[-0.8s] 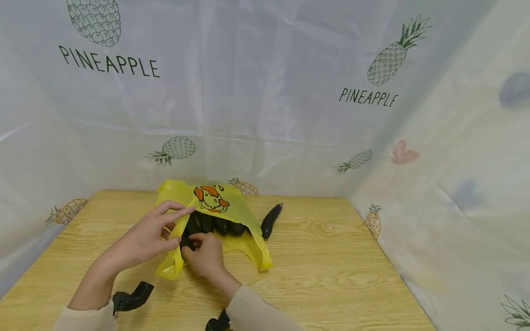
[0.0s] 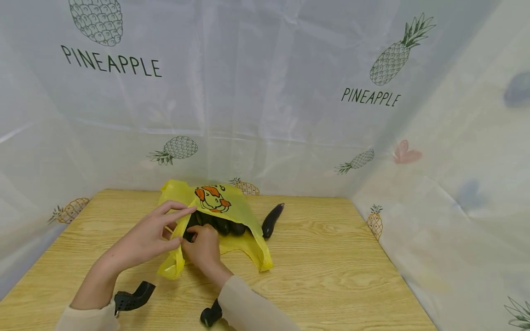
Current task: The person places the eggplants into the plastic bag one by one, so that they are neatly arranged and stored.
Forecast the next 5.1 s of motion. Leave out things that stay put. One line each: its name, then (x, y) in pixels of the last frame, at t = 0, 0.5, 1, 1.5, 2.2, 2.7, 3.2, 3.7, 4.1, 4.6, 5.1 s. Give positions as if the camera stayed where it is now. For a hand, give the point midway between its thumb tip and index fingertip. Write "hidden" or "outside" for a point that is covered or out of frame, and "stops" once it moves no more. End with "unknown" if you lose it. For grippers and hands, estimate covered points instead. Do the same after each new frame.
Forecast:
dark purple eggplant: (272, 221) (272, 221) (272, 221) (272, 221) (272, 221) (271, 221) (273, 222) (267, 219) (268, 220) (270, 216) (261, 227)
right hand: (181, 238) (181, 240) (187, 243) (238, 231) (271, 224) (268, 226) (276, 228) (271, 229) (273, 229) (276, 228) (269, 240)

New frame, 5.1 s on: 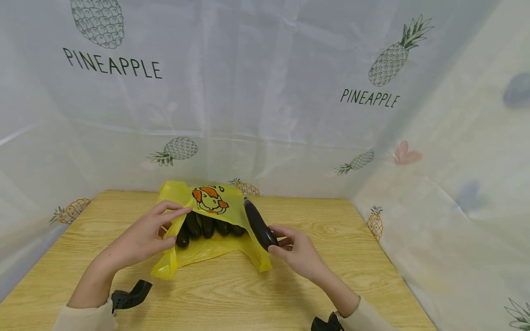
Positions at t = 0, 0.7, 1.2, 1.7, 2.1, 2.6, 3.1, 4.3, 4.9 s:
dark purple eggplant: (260, 227) (236, 245) (223, 254) (208, 252) (192, 246) (183, 245) (179, 244) (179, 240) (181, 238)
right hand: (268, 240) (246, 263) (234, 272) (217, 267) (196, 257) (181, 253) (175, 252) (171, 245) (170, 242)

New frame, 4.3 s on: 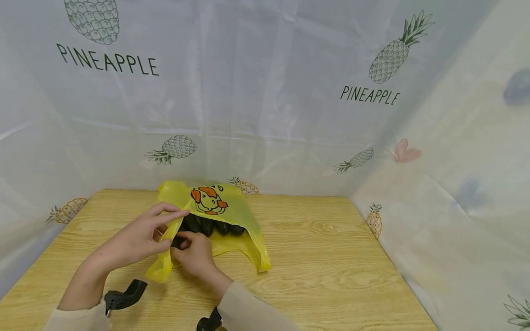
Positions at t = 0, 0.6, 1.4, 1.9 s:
right hand: (169, 245) (169, 242) (172, 240) (181, 245)

